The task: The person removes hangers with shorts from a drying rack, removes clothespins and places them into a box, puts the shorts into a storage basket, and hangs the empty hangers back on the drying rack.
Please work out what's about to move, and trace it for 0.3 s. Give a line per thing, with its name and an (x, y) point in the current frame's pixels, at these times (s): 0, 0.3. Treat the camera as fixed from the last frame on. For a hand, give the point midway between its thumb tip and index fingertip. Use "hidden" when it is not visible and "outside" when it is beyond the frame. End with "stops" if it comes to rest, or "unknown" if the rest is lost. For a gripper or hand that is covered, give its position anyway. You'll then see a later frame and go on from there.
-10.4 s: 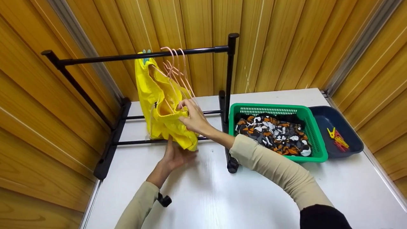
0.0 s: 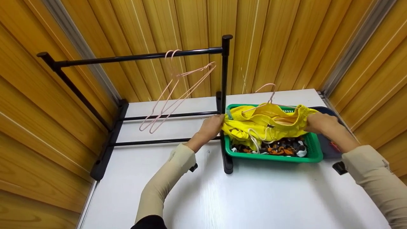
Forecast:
right hand: (310, 129) (285, 125)

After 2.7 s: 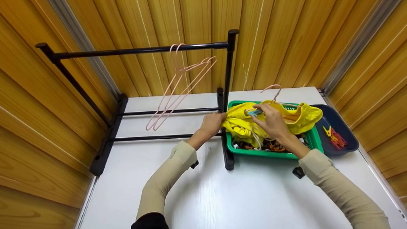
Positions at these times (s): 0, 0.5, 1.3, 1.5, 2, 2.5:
light blue clothespin: (254, 113) (304, 103) hidden hidden hidden hidden
right hand: (255, 114) (307, 104) (337, 128) (335, 129) (339, 129) (339, 130)

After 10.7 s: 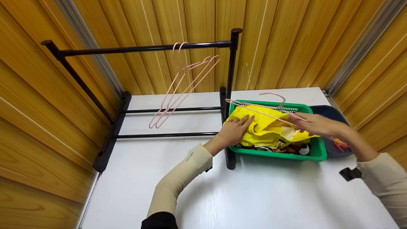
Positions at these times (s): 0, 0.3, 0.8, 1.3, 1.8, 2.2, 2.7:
yellow shorts: (270, 127) (271, 128) (273, 127) (275, 125) (277, 124) (277, 124) hidden
pink wire hanger: (275, 113) (259, 114) (230, 101) (214, 90) (204, 90) (197, 90) (198, 90)
right hand: (293, 120) (265, 117) (227, 102) (211, 92) (201, 93) (196, 99) unknown

